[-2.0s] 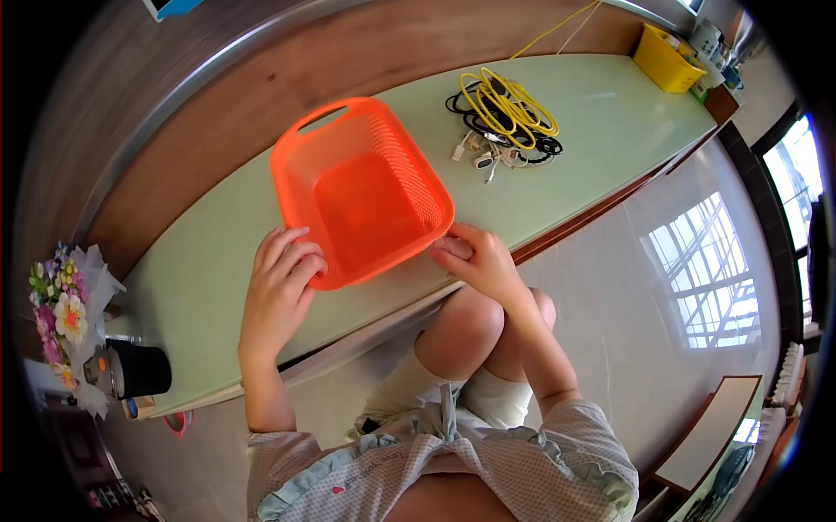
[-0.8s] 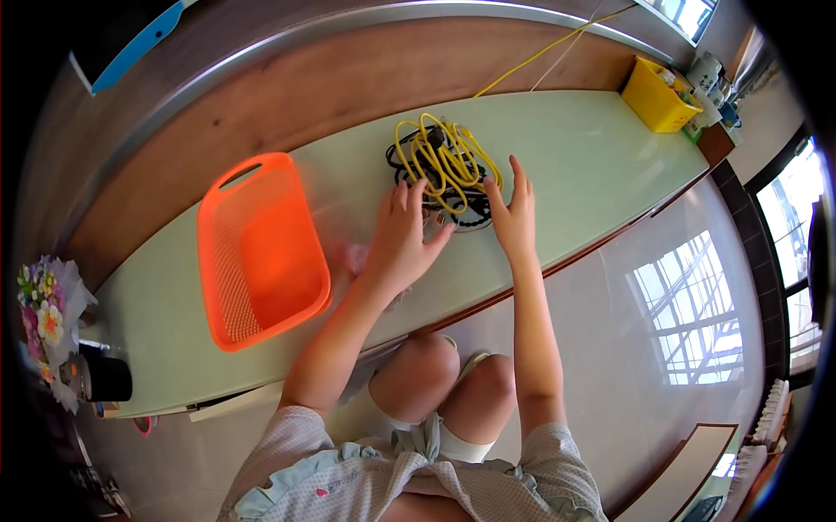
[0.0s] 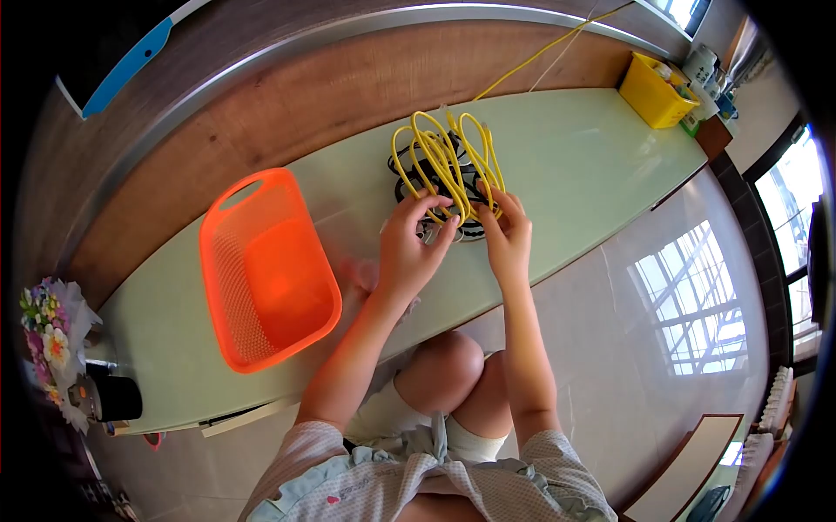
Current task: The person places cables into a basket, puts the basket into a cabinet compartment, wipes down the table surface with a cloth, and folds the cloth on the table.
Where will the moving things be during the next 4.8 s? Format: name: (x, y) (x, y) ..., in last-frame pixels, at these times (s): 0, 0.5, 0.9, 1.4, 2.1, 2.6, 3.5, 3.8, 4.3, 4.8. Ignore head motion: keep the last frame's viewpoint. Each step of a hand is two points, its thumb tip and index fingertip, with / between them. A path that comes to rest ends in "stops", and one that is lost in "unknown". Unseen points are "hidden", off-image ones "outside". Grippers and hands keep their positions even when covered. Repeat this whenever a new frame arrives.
yellow coiled cable: (448, 166) (448, 189) (415, 213) (258, 264) (267, 264) (275, 272) stops
thick black power cord bundle: (440, 183) (440, 183) (440, 183) (440, 183) (440, 183) (440, 183) (440, 183) (440, 183) (447, 193) (465, 180)
left hand: (454, 219)/(445, 204) (448, 269)/(433, 219) (423, 322)/(402, 269) (268, 350)/(252, 328) (262, 319)/(259, 314) (263, 324)/(256, 312) (442, 339)/(443, 316) (447, 270)/(435, 239) (441, 260)/(431, 225) (442, 262)/(434, 228)
right hand: (483, 206)/(484, 187) (482, 245)/(488, 221) (452, 282)/(464, 248) (299, 320)/(293, 278) (285, 311)/(279, 277) (295, 297)/(282, 271) (454, 282)/(450, 265) (458, 252)/(460, 225) (433, 231)/(443, 216) (480, 201)/(488, 193)

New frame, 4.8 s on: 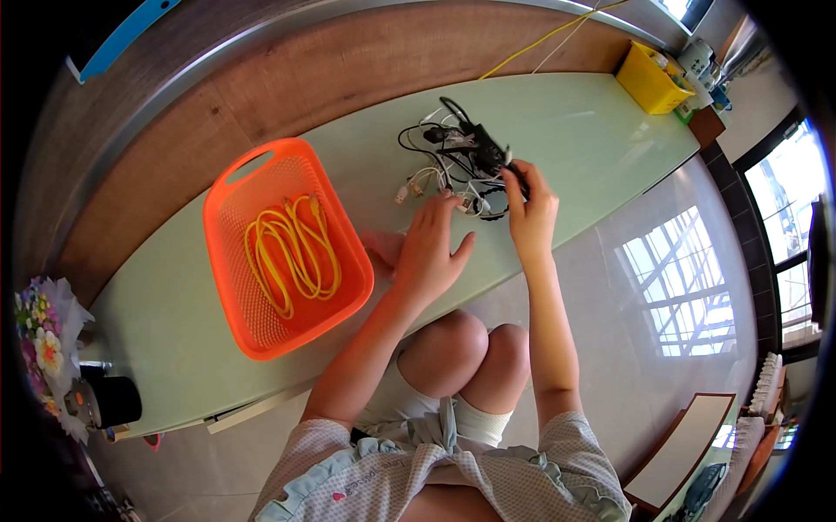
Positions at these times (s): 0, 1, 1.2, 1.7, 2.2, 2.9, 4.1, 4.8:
thick black power cord bundle: (486, 154) (483, 130) (498, 138) (504, 155) (505, 177) (508, 191) (517, 219) (537, 218)
left hand: (466, 233)/(459, 199) (474, 226)/(470, 203) (478, 225)/(479, 209) (468, 230)/(471, 222) (448, 227)/(471, 219) (453, 232)/(468, 193) (461, 229)/(461, 203) (508, 191)/(520, 175)
right hand: (506, 173)/(513, 166) (552, 143)/(530, 137) (574, 153)/(552, 141) (574, 154)/(564, 146) (566, 174)/(566, 162) (575, 173)/(573, 163) (593, 228)/(592, 217) (592, 234)/(595, 221)

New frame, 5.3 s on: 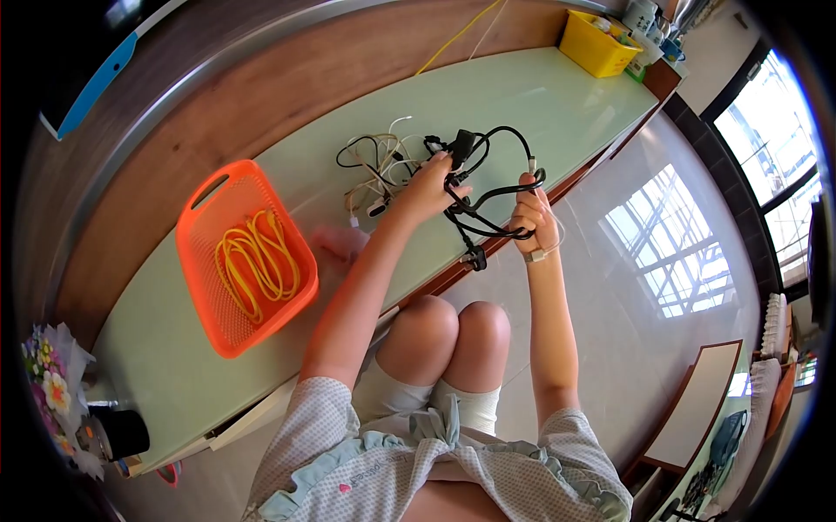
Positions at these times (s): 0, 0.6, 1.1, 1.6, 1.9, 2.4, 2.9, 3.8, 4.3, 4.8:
thick black power cord bundle: (486, 193) (487, 189) (478, 179) (452, 200) (456, 218) (464, 229) (408, 209) (237, 236) (256, 246) (256, 266)
left hand: (470, 187)/(462, 165) (461, 168)/(471, 136) (459, 146)/(456, 156) (429, 192)/(433, 197) (430, 221)/(437, 223) (441, 231)/(447, 236) (369, 205)/(372, 222) (180, 251)/(196, 252) (198, 257)/(217, 256) (183, 272)/(202, 257)
right hand: (536, 182)/(529, 177) (541, 189)/(533, 192) (530, 170)/(513, 176) (492, 184)/(473, 191) (486, 207)/(474, 208) (492, 232)/(477, 230) (428, 194)/(417, 197) (222, 207)/(219, 224) (237, 224)/(237, 230) (219, 228)/(234, 188)

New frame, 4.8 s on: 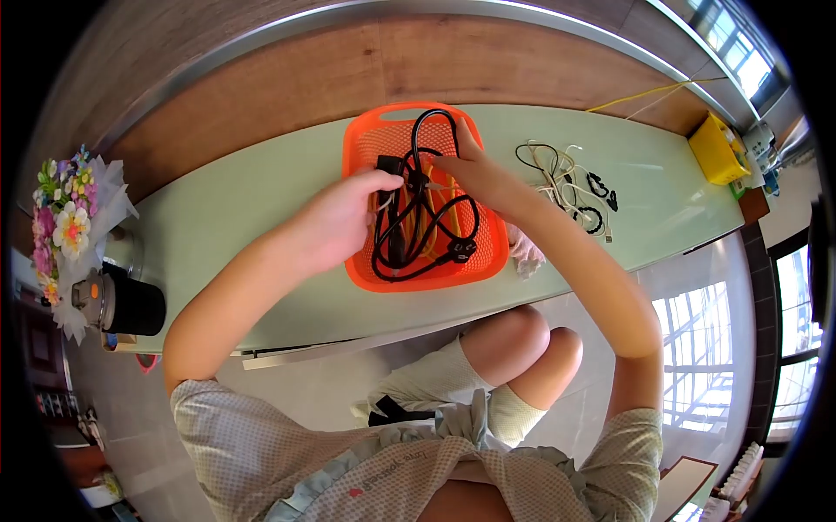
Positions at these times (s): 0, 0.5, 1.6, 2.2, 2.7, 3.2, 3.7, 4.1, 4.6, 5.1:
beige and thin black cable bunch: (553, 172) (553, 172) (553, 172) (553, 172) (553, 172) (553, 172) (560, 178) (569, 180) (563, 174) (596, 178)
white charging cable bunch: (562, 193) (562, 193) (562, 193) (562, 193) (562, 193) (572, 207) (584, 204) (596, 206) (604, 206) (610, 218)
left hand: (403, 177)/(417, 173) (419, 196)/(425, 146) (408, 204)/(404, 194) (533, 249)/(542, 229) (575, 264)/(581, 240) (547, 210)/(555, 186) (561, 183)/(566, 171) (554, 173)/(564, 164) (579, 186)/(589, 171) (562, 180)/(551, 161)
right hand: (431, 155)/(446, 126) (459, 184)/(443, 172) (470, 163)/(455, 151) (570, 208)/(556, 197) (589, 240)/(583, 225) (570, 220)/(573, 196) (577, 213)/(583, 196) (590, 218)/(597, 188) (554, 191)/(558, 171) (615, 171)/(599, 160)

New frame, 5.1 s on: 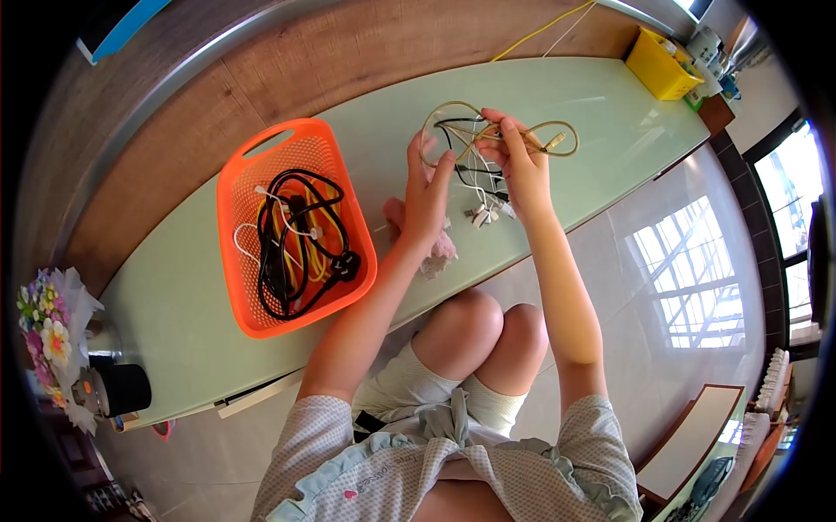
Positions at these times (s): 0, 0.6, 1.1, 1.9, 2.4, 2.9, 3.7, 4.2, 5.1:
beige and thin black cable bunch: (496, 134) (532, 127) (563, 127) (461, 155) (528, 125) (548, 122) (600, 171) (566, 181) (538, 173)
white charging cable bunch: (481, 189) (487, 203) (487, 203) (487, 203) (489, 200) (493, 205) (483, 206) (488, 207) (473, 216)
left hand: (445, 153)/(433, 134) (423, 155)/(432, 154) (394, 166)/(395, 161) (453, 150)/(465, 129) (480, 181)/(475, 151) (491, 187)/(457, 136) (452, 150)/(465, 151) (457, 157)/(467, 142) (476, 167)/(470, 165)
right hand: (506, 120)/(484, 114) (550, 116)/(532, 104) (600, 131)/(589, 116) (460, 186)/(450, 159) (507, 108)/(500, 103) (552, 117)/(539, 121) (639, 176)/(631, 197) (552, 157)/(547, 180) (521, 151)/(513, 167)

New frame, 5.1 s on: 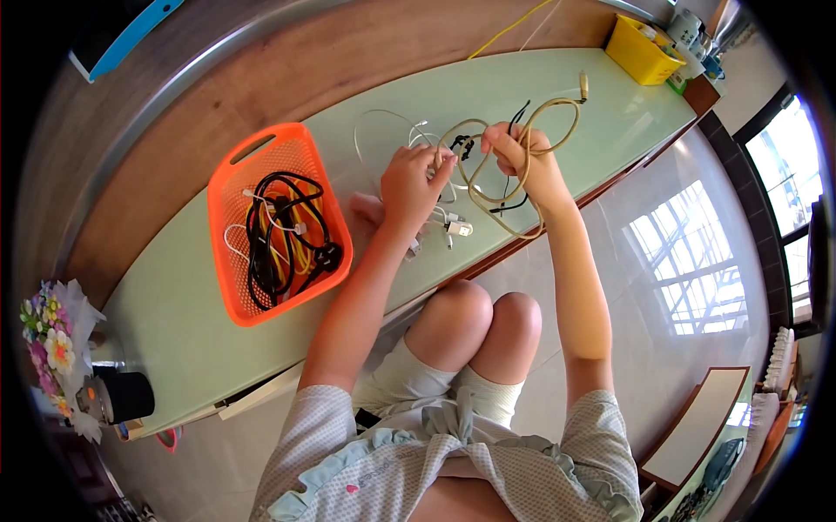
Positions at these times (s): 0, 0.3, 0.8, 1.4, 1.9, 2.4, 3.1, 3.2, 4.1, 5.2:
beige and thin black cable bunch: (512, 159) (540, 149) (521, 150) (410, 175) (393, 196) (354, 207) (250, 213) (256, 212) (252, 245) (274, 235)
white charging cable bunch: (436, 196) (441, 201) (385, 210) stops
left hand: (450, 157)/(445, 156) (450, 162)/(438, 143) (442, 215)/(408, 171) (421, 155)/(425, 145) (371, 149)/(389, 145) (324, 151)/(351, 142) (211, 176)/(230, 163) (231, 170)/(250, 160) (243, 183)/(213, 144) (281, 247)/(266, 195)
right hand: (487, 136)/(481, 153) (532, 108)/(520, 129) (487, 131)/(489, 151) (422, 203)/(430, 199) (487, 153)/(498, 103) (431, 176)/(429, 162) (332, 154)/(315, 150) (323, 173)/(307, 164) (292, 206)/(286, 166) (289, 254)/(282, 242)

